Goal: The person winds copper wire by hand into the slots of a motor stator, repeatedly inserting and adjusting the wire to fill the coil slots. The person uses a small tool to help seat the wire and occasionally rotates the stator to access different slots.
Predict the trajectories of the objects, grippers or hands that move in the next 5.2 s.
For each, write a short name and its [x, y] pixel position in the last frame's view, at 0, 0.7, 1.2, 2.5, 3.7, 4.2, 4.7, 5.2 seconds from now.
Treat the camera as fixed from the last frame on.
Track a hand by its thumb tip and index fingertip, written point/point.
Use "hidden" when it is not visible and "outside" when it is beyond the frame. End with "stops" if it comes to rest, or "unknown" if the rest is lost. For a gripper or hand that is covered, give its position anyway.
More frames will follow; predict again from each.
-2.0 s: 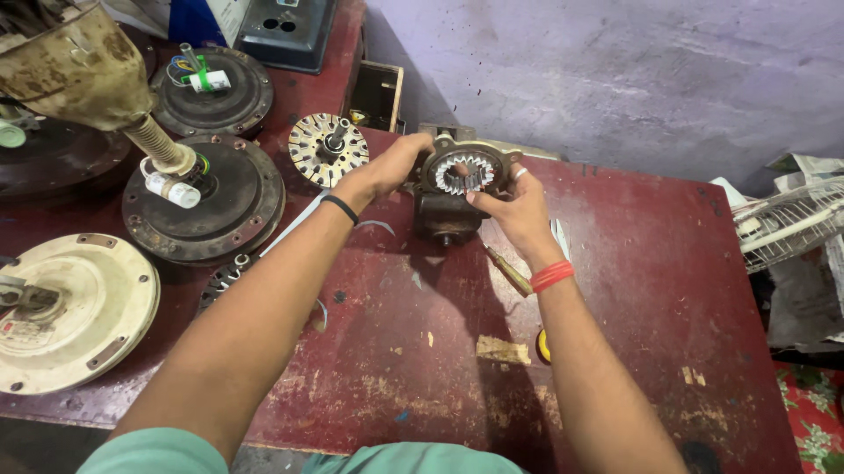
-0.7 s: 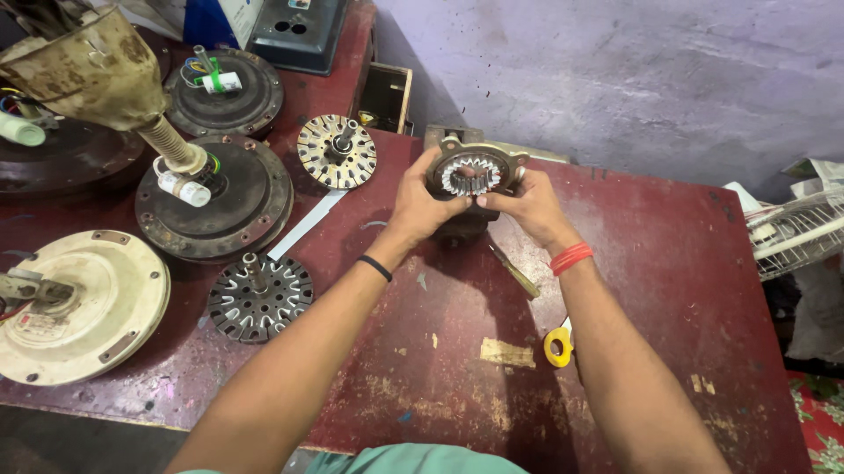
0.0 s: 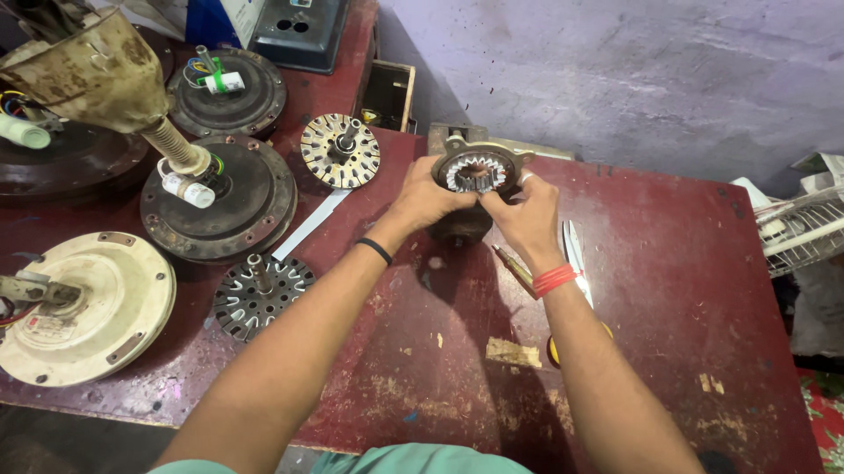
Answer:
left hand: [474, 197]/[476, 171] [476, 198]/[478, 171] [477, 201]/[477, 174] [472, 209]/[470, 172] [483, 239]/[499, 215] [404, 168]/[410, 149] [450, 127]/[456, 156] [458, 136]/[473, 173]
right hand: [486, 189]/[491, 177] [488, 189]/[494, 173] [487, 192]/[504, 167] [494, 232]/[514, 222] [523, 216]/[526, 213] [494, 199]/[503, 191] [479, 186]/[492, 188] [487, 181]/[497, 188]

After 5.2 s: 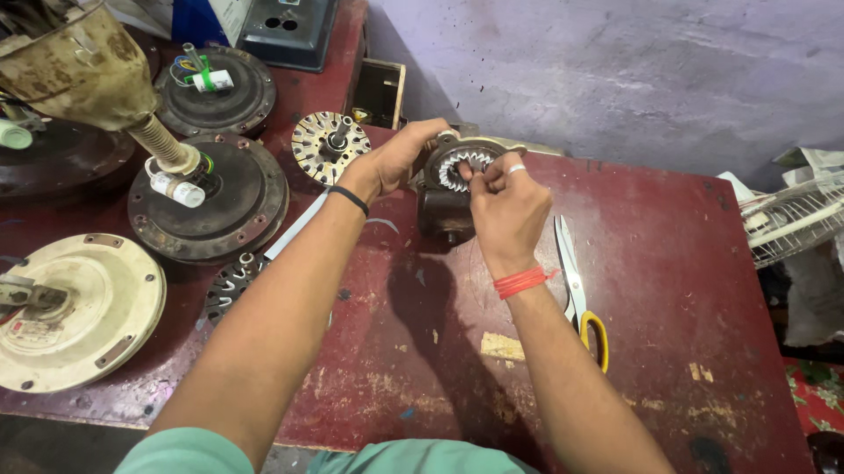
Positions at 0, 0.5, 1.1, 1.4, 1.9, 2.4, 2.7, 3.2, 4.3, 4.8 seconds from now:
left hand: [449, 129]/[464, 166] [448, 124]/[461, 163] [458, 127]/[471, 148] [458, 128]/[472, 152] [457, 129]/[474, 156] [460, 133]/[470, 160] [458, 131]/[470, 149] [431, 112]/[463, 151] [432, 123]/[465, 162] [442, 123]/[458, 151]
right hand: [478, 173]/[488, 180] [470, 176]/[485, 182] [480, 168]/[489, 177] [470, 171]/[484, 179] [487, 188]/[485, 178] [476, 179]/[474, 168] [480, 195]/[479, 186] [470, 197]/[477, 189] [470, 204]/[471, 193] [478, 202]/[478, 194]

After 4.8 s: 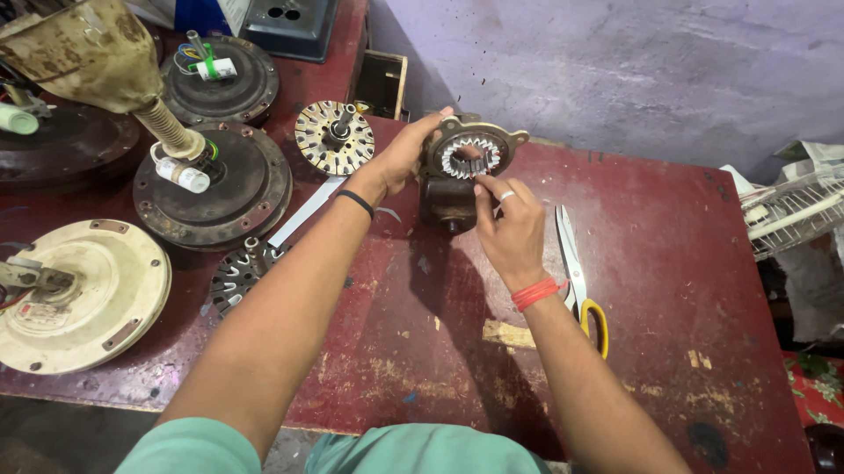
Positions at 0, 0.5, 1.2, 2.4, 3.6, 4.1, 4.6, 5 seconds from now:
left hand: [445, 110]/[460, 138] [434, 112]/[459, 124] [420, 100]/[464, 158] [472, 177]/[470, 144] [473, 180]/[474, 157] [472, 182]/[471, 160] stops
right hand: [480, 187]/[480, 179] [490, 178]/[493, 176] [481, 176]/[500, 173] [479, 178]/[483, 165] [490, 188]/[493, 187] [492, 179]/[494, 183] [499, 199]/[499, 199] [500, 198]/[517, 186]

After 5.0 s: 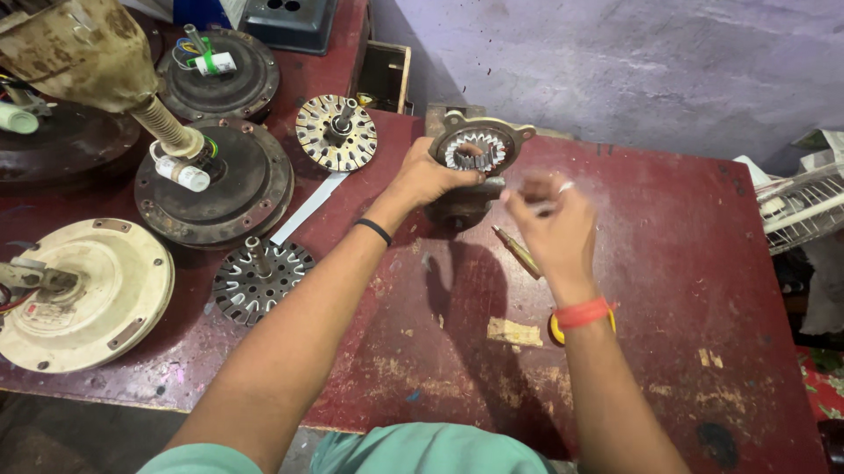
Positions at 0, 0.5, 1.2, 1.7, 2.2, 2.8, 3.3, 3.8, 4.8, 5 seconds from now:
left hand: [479, 179]/[477, 160] [478, 175]/[476, 158] [481, 178]/[480, 156] [479, 181]/[480, 160] [483, 183]/[484, 161] [483, 180]/[480, 159] [483, 180]/[481, 160] [461, 193]/[437, 138] [470, 239]/[499, 194] [464, 222]/[486, 187]
right hand: [507, 196]/[525, 182] [486, 169]/[521, 123] [494, 167]/[525, 141] [493, 177]/[521, 132] [495, 174]/[523, 142] [509, 223]/[513, 213] [521, 363]/[529, 356] [487, 197]/[499, 193] [513, 226]/[515, 224] [503, 210]/[510, 215]

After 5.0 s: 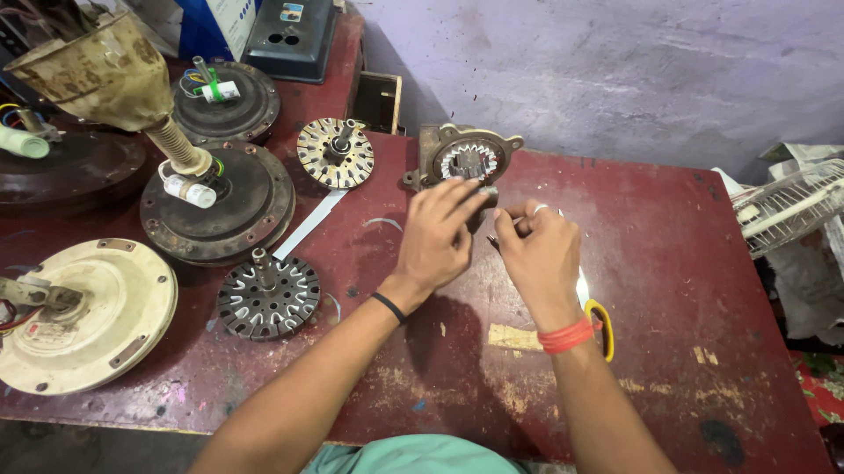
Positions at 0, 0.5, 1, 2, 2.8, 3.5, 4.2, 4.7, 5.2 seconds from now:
left hand: [462, 226]/[482, 192] [436, 122]/[459, 147] [443, 115]/[456, 147] [446, 132]/[470, 143] [435, 127]/[465, 142] [453, 136]/[474, 154] [469, 163]/[468, 167] [469, 162]/[469, 162] [443, 134]/[449, 155]
right hand: [499, 212]/[505, 217] [481, 189]/[497, 188] [476, 190]/[484, 183] [473, 187]/[480, 184] [485, 181]/[492, 181] [498, 199]/[503, 198] [486, 179]/[503, 171] [491, 179]/[520, 168] [485, 185]/[492, 181]

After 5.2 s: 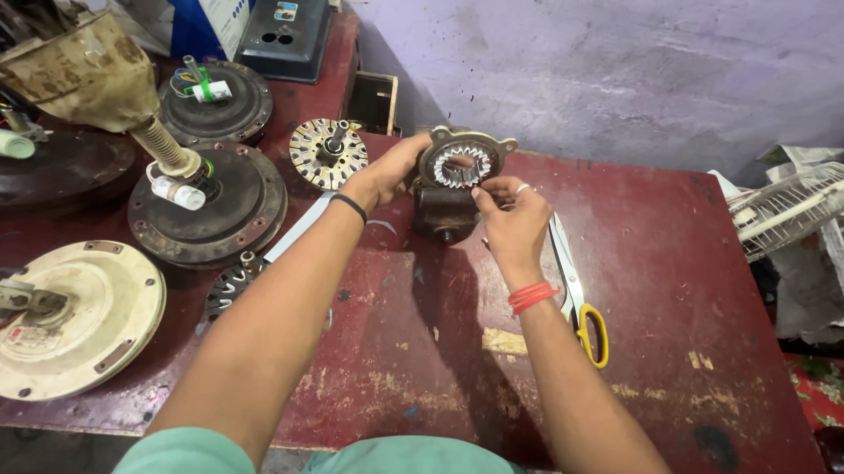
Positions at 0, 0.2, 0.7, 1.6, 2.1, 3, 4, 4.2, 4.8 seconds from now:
left hand: [436, 136]/[442, 157] [400, 143]/[428, 114] [471, 186]/[467, 159] [475, 189]/[469, 164] [473, 194]/[468, 163] [475, 198]/[465, 161] [463, 183]/[465, 164] stops
right hand: [478, 187]/[484, 184] [477, 187]/[482, 184] [483, 189]/[487, 184] [501, 339]/[502, 330] [472, 238]/[492, 218] [483, 256]/[479, 251] [471, 172]/[481, 176] [472, 169]/[483, 170] [473, 169]/[477, 165]

